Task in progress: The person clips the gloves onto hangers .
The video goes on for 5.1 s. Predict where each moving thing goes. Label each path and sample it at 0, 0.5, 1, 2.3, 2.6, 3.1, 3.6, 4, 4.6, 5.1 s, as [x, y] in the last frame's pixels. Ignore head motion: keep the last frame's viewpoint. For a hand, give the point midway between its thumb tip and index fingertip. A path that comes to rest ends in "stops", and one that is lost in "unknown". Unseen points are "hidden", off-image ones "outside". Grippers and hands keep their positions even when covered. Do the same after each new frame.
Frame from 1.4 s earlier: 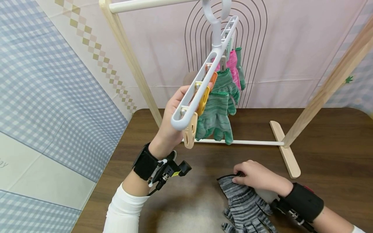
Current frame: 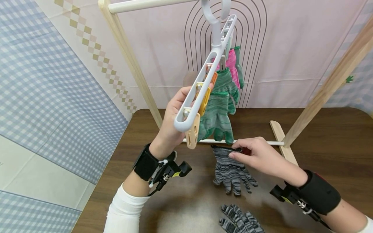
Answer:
gray and black knit glove: [231, 170] [223, 159] [219, 150] [215, 143] [214, 143] [214, 143] [211, 146] [212, 145] stops
left hand: [198, 98] [199, 98] [200, 98] [198, 99] [197, 101] [198, 103] [195, 104] [196, 105] stops
right hand: [232, 154] [228, 144] [226, 135] [221, 128] [220, 129] [218, 130] [214, 130] [215, 126] stops

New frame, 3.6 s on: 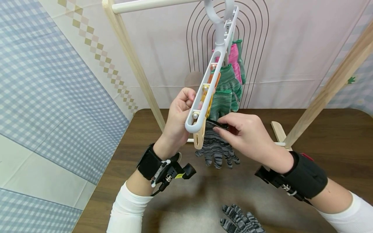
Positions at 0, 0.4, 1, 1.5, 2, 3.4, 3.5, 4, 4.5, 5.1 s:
gray and black knit glove: [216, 143] [217, 142] [217, 139] [216, 139] [213, 140] [211, 137] stops
right hand: [218, 128] [219, 125] [218, 120] [218, 122] [219, 124] [227, 135] [227, 136] [227, 139] [232, 152] [237, 172]

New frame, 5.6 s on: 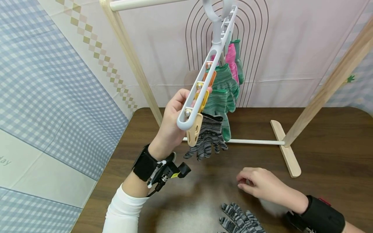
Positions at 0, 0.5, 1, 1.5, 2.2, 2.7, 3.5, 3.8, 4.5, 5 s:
left hand: [195, 103] [193, 102] [193, 101] [193, 96] [193, 98] [190, 100] [177, 102] [176, 105] [184, 109] [187, 110]
right hand: [239, 185] [246, 202] [251, 212] [252, 219] stops

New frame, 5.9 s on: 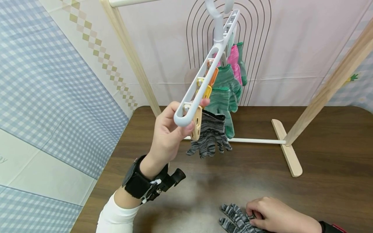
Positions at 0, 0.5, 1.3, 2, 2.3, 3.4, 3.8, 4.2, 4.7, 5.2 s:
gray and black knit glove: [240, 221] [240, 221] [244, 220] [241, 203] [243, 197] [243, 193] [242, 194] [242, 193] [242, 192] [234, 195]
right hand: [251, 221] [254, 223] [263, 223] [261, 205] [264, 201] [250, 211] [245, 217] [242, 213] [239, 211] [232, 209]

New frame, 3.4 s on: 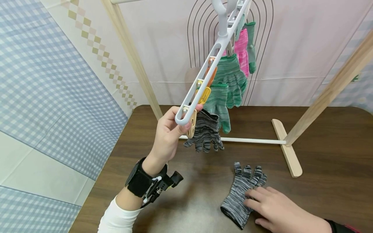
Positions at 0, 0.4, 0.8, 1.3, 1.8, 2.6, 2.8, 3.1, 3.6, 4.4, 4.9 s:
gray and black knit glove: [242, 194] [242, 194] [241, 194] [241, 193] [233, 195] [221, 185] [221, 180] [221, 173] [221, 168] [216, 164] [214, 162]
left hand: [192, 119] [191, 120] [192, 120] [191, 121] [195, 120] [195, 121] [195, 122] [195, 122] [196, 123] [199, 124] [199, 124]
right hand: [249, 212] [245, 218] [241, 214] [238, 212] [231, 210] [223, 182] [223, 175] [223, 166] [224, 157] [219, 150] [217, 148]

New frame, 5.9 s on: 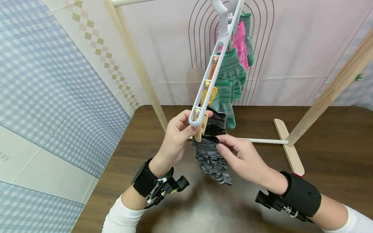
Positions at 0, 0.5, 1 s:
gray and black knit glove: [210, 159] [201, 156] hidden

